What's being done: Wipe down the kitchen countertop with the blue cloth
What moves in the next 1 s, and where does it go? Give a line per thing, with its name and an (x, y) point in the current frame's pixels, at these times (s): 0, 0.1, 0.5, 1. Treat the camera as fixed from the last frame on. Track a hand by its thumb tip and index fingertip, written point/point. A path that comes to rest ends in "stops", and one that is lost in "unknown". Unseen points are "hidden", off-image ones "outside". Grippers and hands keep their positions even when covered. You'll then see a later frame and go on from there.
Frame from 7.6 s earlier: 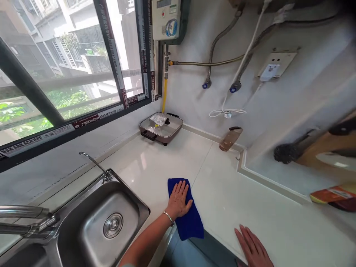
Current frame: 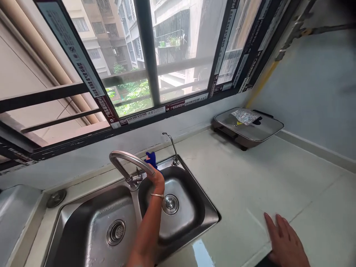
blue cloth: (151, 159) (152, 159) (158, 156) (157, 159)
right hand: (271, 243)/(268, 218) (272, 243)/(268, 218) (274, 252)/(270, 219) (276, 253)/(269, 218)

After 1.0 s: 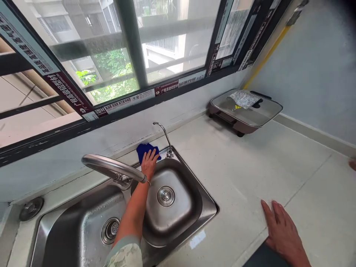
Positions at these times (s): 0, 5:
blue cloth: (147, 153) (210, 255)
left hand: (154, 161)/(158, 156) (197, 236)/(199, 224)
right hand: (267, 235)/(264, 205) outside/(254, 242)

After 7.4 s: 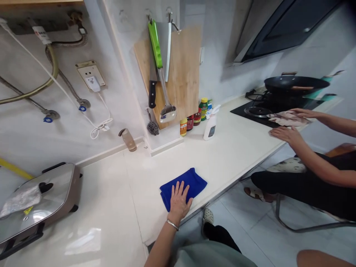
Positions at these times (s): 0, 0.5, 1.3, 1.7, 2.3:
blue cloth: (183, 188) (181, 188) (189, 184) (191, 176) (190, 155)
left hand: (191, 199)/(189, 186) (183, 205)/(183, 190) (190, 203)/(186, 184) (190, 191)/(189, 176) (193, 166)/(189, 153)

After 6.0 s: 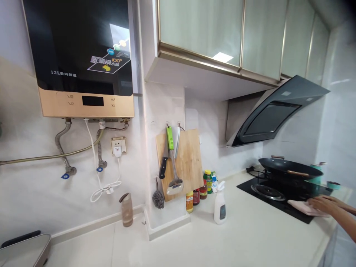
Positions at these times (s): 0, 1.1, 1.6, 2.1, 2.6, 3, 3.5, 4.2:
blue cloth: hidden hidden hidden hidden (192, 261) outside outside (131, 258)

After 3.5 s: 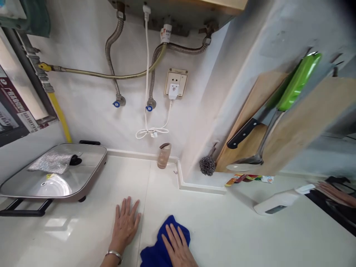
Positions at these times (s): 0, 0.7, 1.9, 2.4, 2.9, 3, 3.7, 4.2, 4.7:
blue cloth: (165, 245) (160, 189) outside outside outside outside outside outside outside
right hand: outside/(163, 235) (155, 190)/(166, 177) outside outside outside outside outside outside outside

